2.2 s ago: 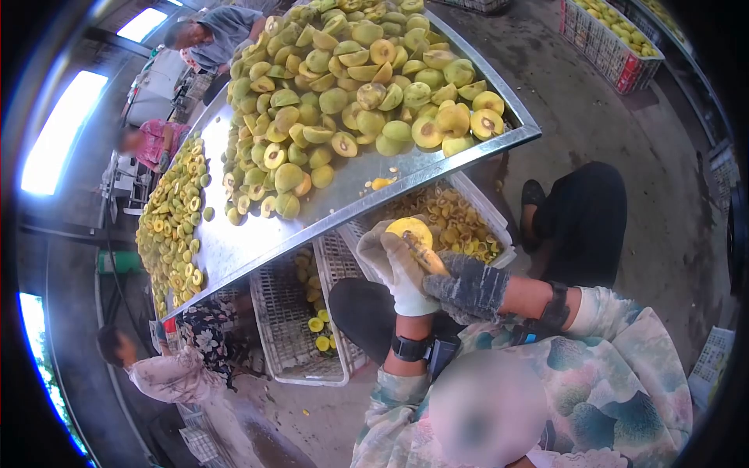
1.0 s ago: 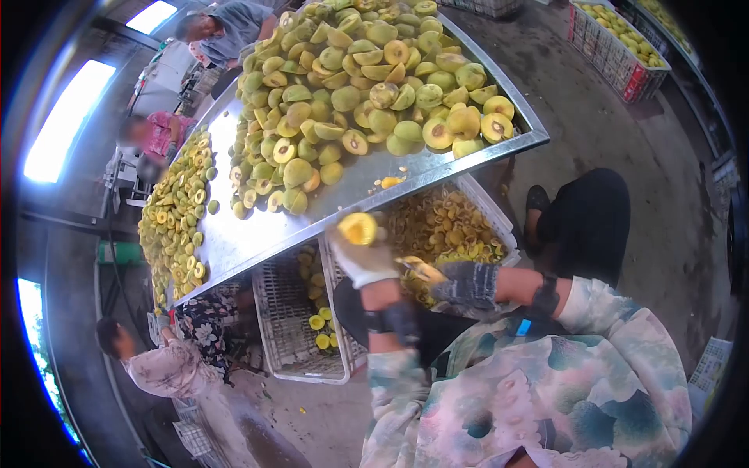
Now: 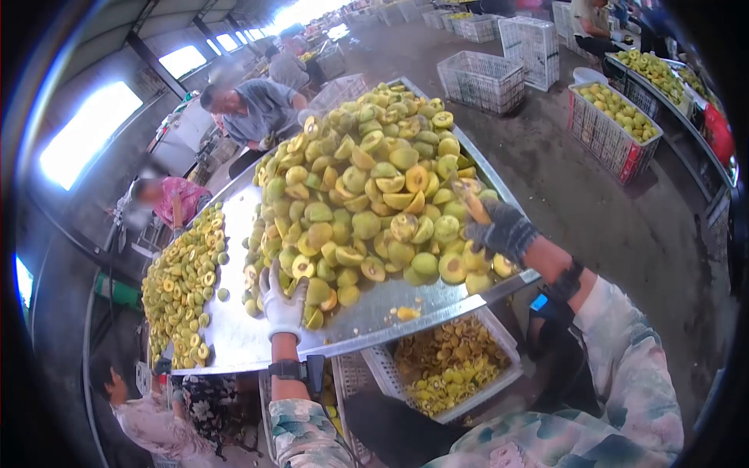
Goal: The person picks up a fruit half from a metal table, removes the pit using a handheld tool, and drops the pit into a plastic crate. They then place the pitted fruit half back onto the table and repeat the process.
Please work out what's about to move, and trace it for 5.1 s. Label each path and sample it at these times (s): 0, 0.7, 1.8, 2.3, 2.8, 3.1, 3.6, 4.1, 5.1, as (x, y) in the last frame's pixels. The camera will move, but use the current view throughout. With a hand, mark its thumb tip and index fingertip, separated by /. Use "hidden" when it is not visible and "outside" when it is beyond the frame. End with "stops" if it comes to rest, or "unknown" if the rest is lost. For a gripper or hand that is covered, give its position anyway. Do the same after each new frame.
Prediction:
wooden-handled pitting tool: (474, 206) (398, 143) (392, 224) (434, 361) (436, 365) (453, 374) (450, 391) (451, 403) (440, 402)
yellow peach half: hidden hidden (347, 339) (389, 369) (425, 388) (411, 379) (424, 388) (434, 390) (434, 385)
left hand: (304, 284)/(274, 262) (348, 241)/(332, 215) (309, 335)/(336, 317) (363, 366)/(371, 343) (409, 373)/(423, 359) (389, 377)/(402, 361) (393, 383)/(415, 361) (416, 397)/(413, 369) (399, 374)/(433, 363)
right hand: (466, 232)/(468, 221) (395, 152)/(397, 149) (393, 250)/(398, 227) (423, 387)/(421, 364) (432, 390)/(427, 359) (444, 400)/(445, 372) (446, 413)/(452, 400) (446, 428)/(446, 426) (449, 413)/(448, 424)

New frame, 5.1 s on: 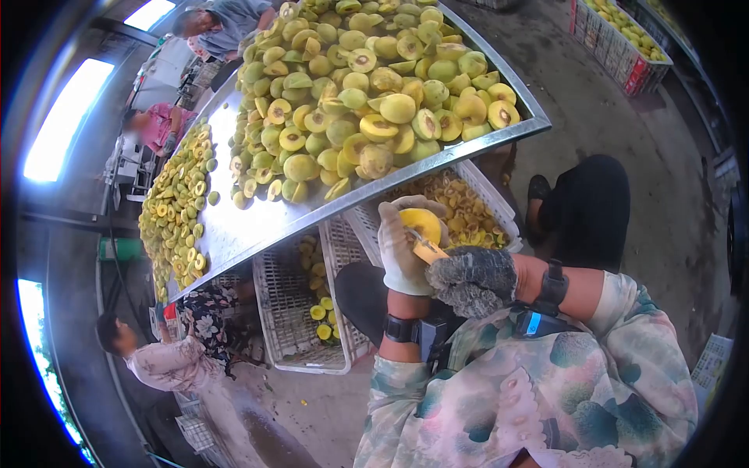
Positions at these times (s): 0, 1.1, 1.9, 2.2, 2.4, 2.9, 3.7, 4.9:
wooden-handled pitting tool: (428, 250) (468, 245) (484, 256) (461, 232) (442, 240) (435, 243) (433, 241) (433, 249)
blemished peach half: (376, 160) (375, 156) (358, 192) (363, 214) (381, 217) (404, 226) (414, 215) (417, 223)
left hand: (376, 211)/(417, 202) (396, 167)/(356, 156) (332, 209)/(350, 171) (325, 215)/(351, 185) (339, 218)/(362, 192) (369, 218)/(385, 204) (393, 201)/(412, 190) (397, 214)/(403, 202)
right hand: (440, 264)/(439, 281) (469, 265)/(476, 259) (487, 269)/(489, 258) (461, 259)/(464, 261) (444, 271)/(441, 271) (429, 272)/(430, 265) (423, 269)/(425, 268) (430, 274)/(424, 265)

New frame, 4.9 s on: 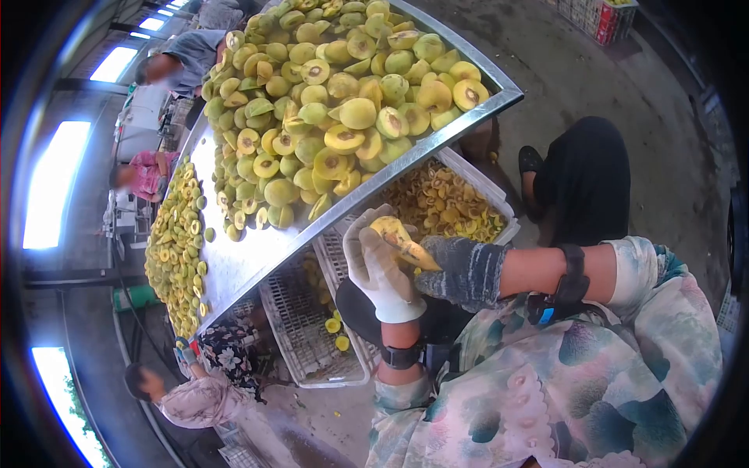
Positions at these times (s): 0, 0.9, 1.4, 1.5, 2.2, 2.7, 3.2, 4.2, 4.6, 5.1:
wooden-handled pitting tool: (418, 254) (419, 253) (422, 262) (417, 257) (408, 246) (465, 237) (483, 246) (435, 238) (442, 255) (427, 258)
blemished peach half: (390, 235) (400, 235) (406, 242) (400, 236) (339, 259) hidden hidden hidden hidden hidden
greenish-yellow peach half: (321, 207) (321, 207) (321, 207) (321, 207) (321, 207) (308, 209) (293, 212) (399, 254) (409, 260) (406, 265)
left hand: (364, 232)/(373, 215) (381, 223)/(399, 210) (381, 235)/(405, 216) (369, 230)/(387, 213) (310, 265)/(328, 250) (296, 226)/(277, 233) (287, 208)/(277, 212) (394, 242)/(389, 222) (429, 269)/(428, 237) (428, 273)/(413, 232)
right hand: (418, 282)/(412, 272) (429, 272)/(431, 283) (437, 279)/(439, 292) (432, 266)/(431, 280) (410, 273)/(411, 258) (470, 251)/(475, 240) (488, 260)/(482, 248) (449, 251)/(454, 263) (455, 248)/(455, 267) (451, 262)/(446, 284)

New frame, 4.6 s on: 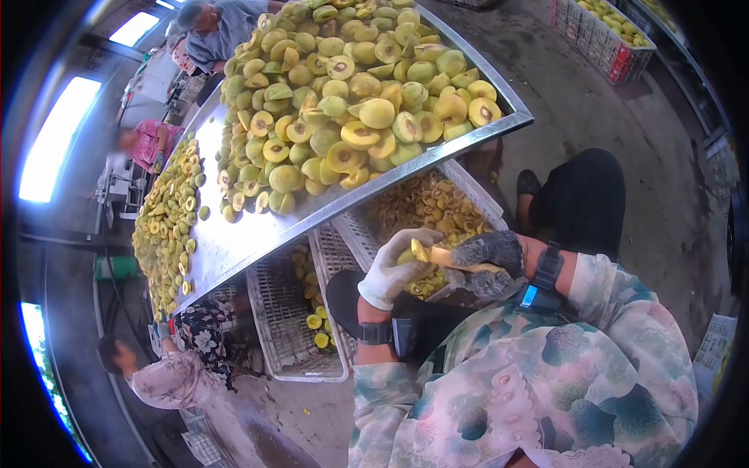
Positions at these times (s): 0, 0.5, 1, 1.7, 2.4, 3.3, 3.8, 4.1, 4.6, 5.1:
wooden-handled pitting tool: (441, 256) (431, 254) (437, 252) (429, 255) (427, 259) (447, 232) (460, 228) (450, 214) (405, 230) (405, 244)
greenish-yellow peach half: (411, 256) (408, 259) (408, 252) (395, 246) (409, 243) (327, 262) hidden hidden hidden hidden
yellow peach half: (345, 157) (345, 157) (345, 157) (345, 157) (345, 157) (345, 157) (343, 156) (321, 171) (371, 222) (378, 230)
left hand: (429, 267)/(430, 237) (428, 270)/(418, 230) (415, 255)/(410, 247) (360, 231)/(386, 221) (384, 228)/(404, 227) (296, 259)/(315, 248) (351, 158)/(328, 152) (318, 165)/(312, 163) (338, 219)/(360, 198) (357, 225)/(363, 208)
right hand: (455, 251)/(452, 269) (454, 260)/(446, 282) (438, 269)/(443, 260) (431, 275)/(437, 266) (425, 281)/(428, 275) (444, 251)/(445, 241) (458, 246)/(460, 247) (447, 238)/(451, 234) (407, 258)/(412, 243) (408, 272)/(412, 256)

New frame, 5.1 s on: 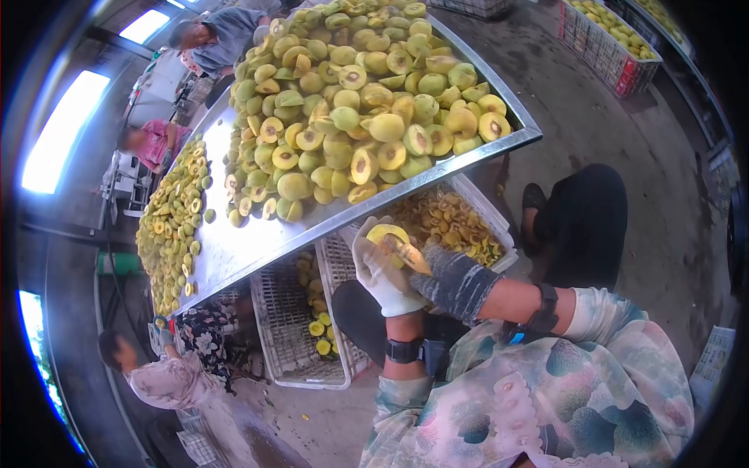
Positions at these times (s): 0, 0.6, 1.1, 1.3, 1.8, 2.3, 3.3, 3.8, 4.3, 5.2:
wooden-handled pitting tool: (413, 257) (417, 265) (427, 276) (426, 275) (420, 273) (453, 241) (436, 228) (420, 242) (432, 259) (449, 210)
yellow peach half: (387, 243) (393, 249) (410, 252) (412, 250) (407, 254) hidden hidden hidden hidden hidden
yellow peach half: (363, 166) (363, 166) (363, 166) (363, 166) (363, 166) (363, 166) (358, 175) (399, 208) (372, 234) (300, 261)
left hand: (367, 238)/(374, 221) (365, 258)/(375, 231) (388, 234)/(409, 229) (393, 226)/(415, 230) (378, 238)/(404, 228) (297, 258)/(268, 258) (328, 195)/(344, 184) (344, 222)/(377, 200) (331, 235)/(357, 218) (305, 256)/(286, 257)
right hand: (416, 285)/(420, 269) (419, 290)/(425, 272) (425, 302)/(422, 295) (420, 298)/(417, 299) (435, 284)/(427, 294) (449, 258)/(452, 263) (433, 252)/(433, 244) (421, 269)/(429, 253) (436, 278)/(435, 261) (443, 226)/(446, 200)

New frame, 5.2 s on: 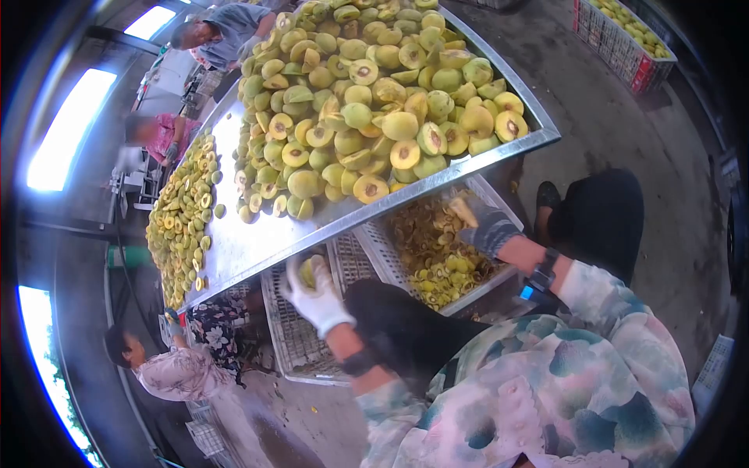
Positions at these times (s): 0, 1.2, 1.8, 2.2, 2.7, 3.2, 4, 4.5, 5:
wooden-handled pitting tool: (463, 212) (453, 257) (454, 264) (453, 274) (452, 272) (443, 274) hidden hidden (463, 274)
yellow peach half: (371, 188) (412, 232) (427, 252) (426, 252) (427, 255) (437, 263) hidden hidden hidden
left hand: (315, 258)/(296, 258) (405, 229)/(395, 215) (401, 247)/(403, 239) (397, 251)/(401, 244) (401, 258)/(401, 247) (423, 247)/(420, 223) unknown
right hand: (457, 228)/(461, 202) (448, 286)/(458, 269) (451, 293)/(456, 270) (449, 299)/(454, 278) (450, 297)/(453, 277) (427, 302)/(415, 277) unknown

